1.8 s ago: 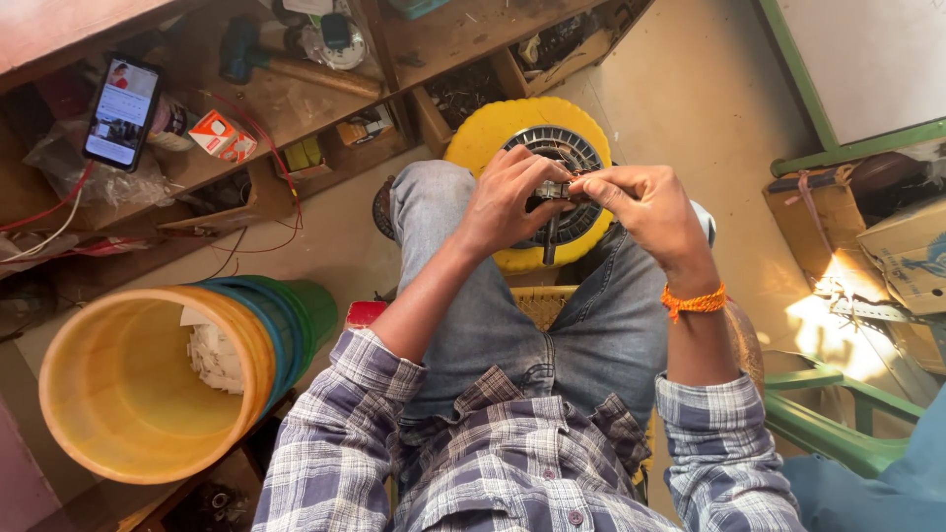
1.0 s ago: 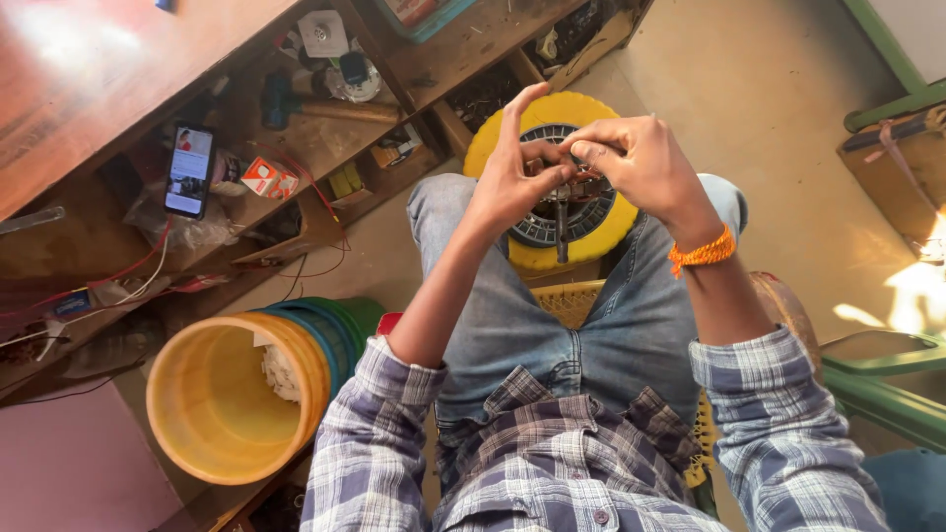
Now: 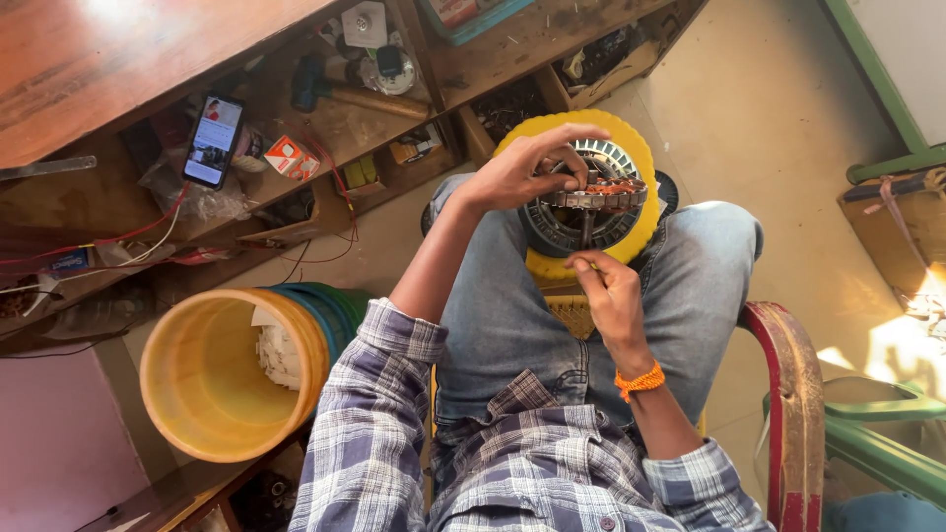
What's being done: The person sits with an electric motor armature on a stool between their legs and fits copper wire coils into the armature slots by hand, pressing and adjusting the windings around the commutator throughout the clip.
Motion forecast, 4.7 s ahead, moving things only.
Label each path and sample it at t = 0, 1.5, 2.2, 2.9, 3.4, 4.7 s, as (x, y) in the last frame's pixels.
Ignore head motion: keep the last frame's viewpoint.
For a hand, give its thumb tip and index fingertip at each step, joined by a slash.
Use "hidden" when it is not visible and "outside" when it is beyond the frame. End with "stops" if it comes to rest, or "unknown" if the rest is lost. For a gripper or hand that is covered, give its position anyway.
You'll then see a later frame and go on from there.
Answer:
left hand: (579, 188)/(608, 127) (587, 217)/(587, 188) (595, 216)/(585, 191) (602, 183)/(590, 92) (575, 188)/(589, 94) (610, 200)/(582, 120)
right hand: (579, 264)/(568, 267) (627, 228)/(607, 216) (638, 196)/(624, 191) (618, 166)/(609, 157) (582, 236)/(579, 240) (627, 122)/(631, 117)

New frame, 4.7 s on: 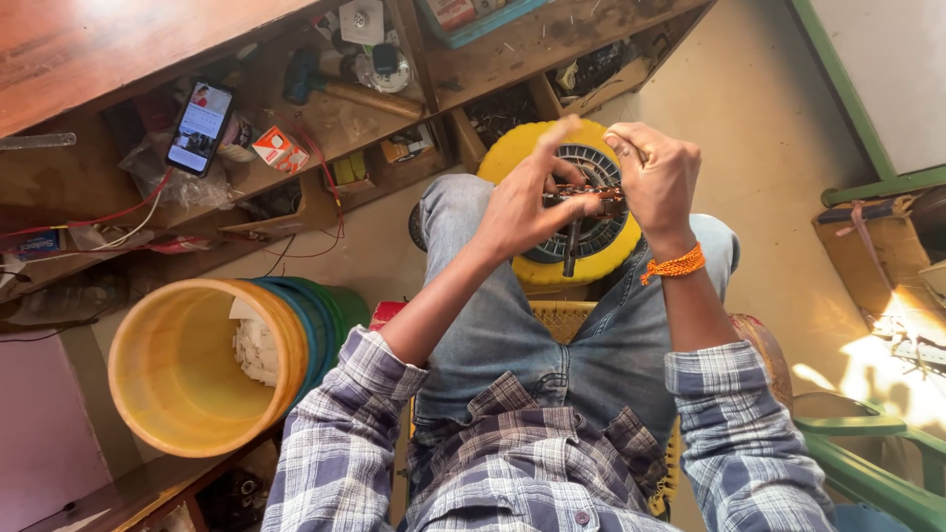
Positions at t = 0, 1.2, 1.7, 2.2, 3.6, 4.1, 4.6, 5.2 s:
left hand: (592, 208)/(567, 129) (576, 194)/(590, 109) (578, 225)/(600, 173) (586, 225)/(575, 198) (579, 231)/(589, 185) (576, 226)/(573, 200) (600, 179)/(566, 94) (567, 200)/(585, 113)
right hand: (611, 133)/(614, 128) (555, 230)/(557, 223) (614, 234)/(614, 234) (612, 184)/(613, 177) (614, 244)/(615, 246) (608, 186)/(612, 186) (598, 172)/(604, 170) (563, 230)/(570, 228)

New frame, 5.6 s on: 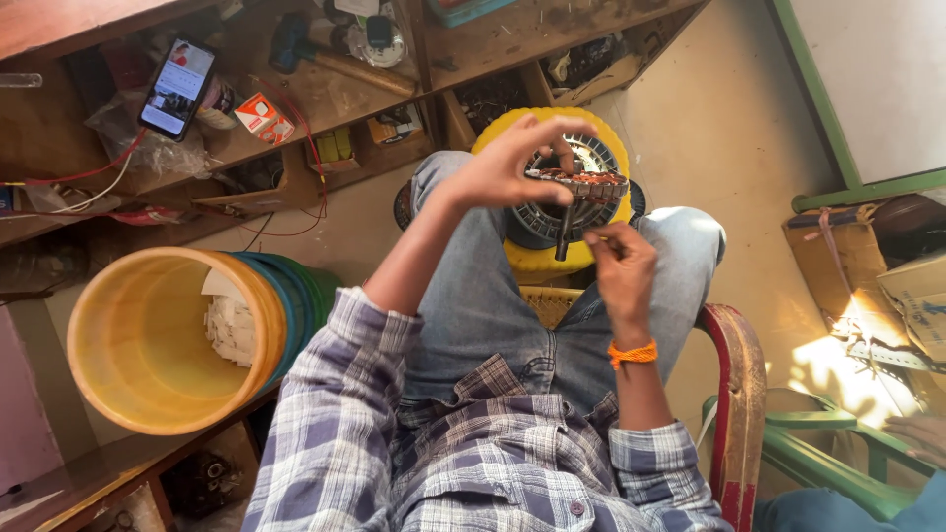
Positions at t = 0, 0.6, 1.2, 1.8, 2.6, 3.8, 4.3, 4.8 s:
left hand: (565, 201)/(589, 131) (582, 204)/(579, 173) (576, 166)/(576, 72) (569, 206)/(598, 134) (590, 188)/(574, 110) (565, 181)/(595, 111) (570, 202)/(572, 172) (586, 191)/(580, 151)
right hand: (588, 234)/(590, 238) (616, 154)/(615, 153) (595, 153)/(595, 148) (583, 221)/(586, 223) (603, 149)/(598, 145) (562, 239)/(563, 241) (643, 193)/(647, 194) (598, 135)/(598, 134)

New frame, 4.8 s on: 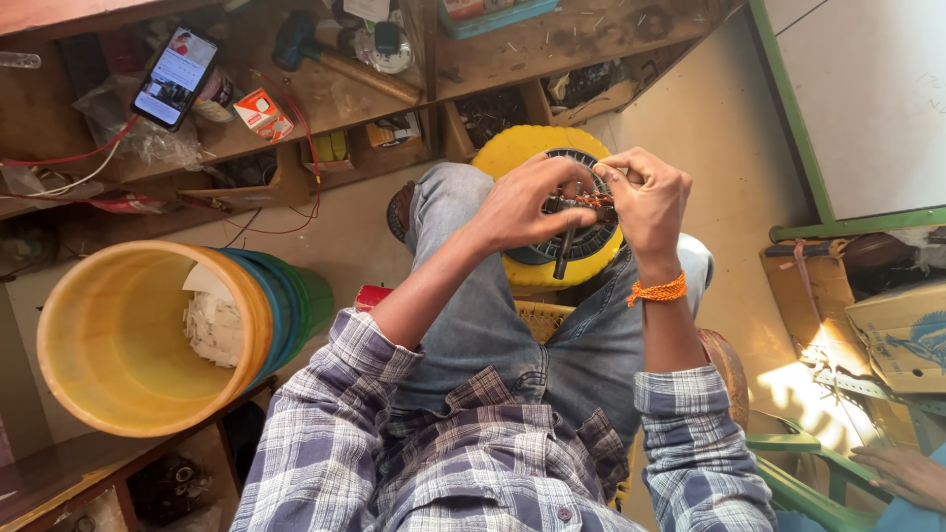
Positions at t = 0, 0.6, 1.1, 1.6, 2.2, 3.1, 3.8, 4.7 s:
left hand: (589, 219)/(586, 180) (564, 194)/(591, 109) (566, 196)/(602, 122) (563, 222)/(582, 184) (576, 228)/(583, 202) (583, 192)/(586, 100) (568, 217)/(599, 166) (585, 223)/(585, 197)
right hand: (603, 165)/(604, 164) (568, 214)/(574, 211) (559, 245)/(561, 249) (563, 245)/(566, 241) (613, 212)/(616, 211) (595, 177)/(604, 179) (569, 250)/(570, 254) (606, 182)/(604, 177)

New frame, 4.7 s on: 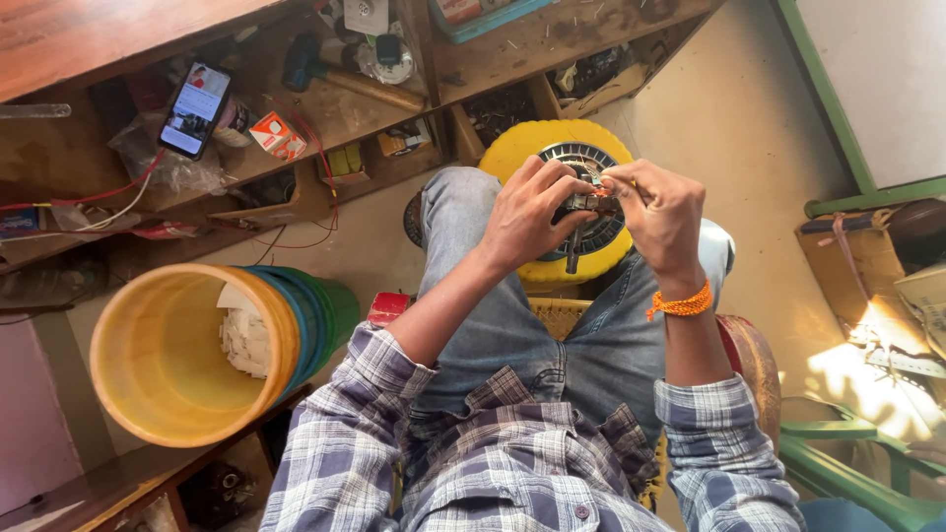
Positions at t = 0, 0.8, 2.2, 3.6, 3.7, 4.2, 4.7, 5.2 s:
left hand: (592, 218)/(590, 192) (572, 188)/(584, 97) (592, 203)/(585, 162) (584, 219)/(591, 185) (580, 217)/(582, 188) (590, 198)/(580, 160) (594, 183)/(594, 94) (564, 189)/(591, 117)
right hand: (610, 175)/(607, 170) (582, 208)/(590, 206) (607, 155)/(610, 153) (628, 227)/(625, 221) (634, 214)/(636, 210) (600, 157)/(607, 154) (608, 161)/(616, 165) (561, 235)/(567, 236)

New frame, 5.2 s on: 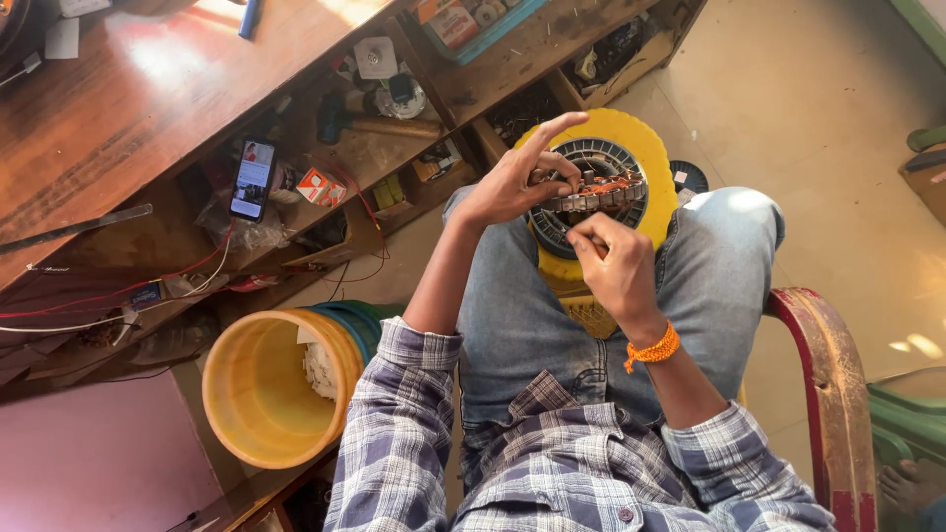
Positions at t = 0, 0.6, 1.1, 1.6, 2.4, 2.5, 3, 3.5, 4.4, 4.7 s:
left hand: (567, 192)/(580, 116) (594, 217)/(580, 189) (597, 199)/(579, 167) (576, 180)/(577, 91) (593, 215)/(585, 190) (593, 212)/(583, 192) (598, 196)/(578, 185) (581, 183)/(567, 96) (598, 222)/(594, 193) (606, 208)/(585, 140)
right hand: (573, 237)/(580, 237) (646, 195)/(652, 192) (598, 148)/(607, 146) (589, 186)/(597, 181) (675, 205)/(682, 210) (674, 187)/(681, 187) (599, 138)/(603, 134) (591, 172)/(598, 169) (633, 199)/(637, 195) (601, 169)/(603, 163)

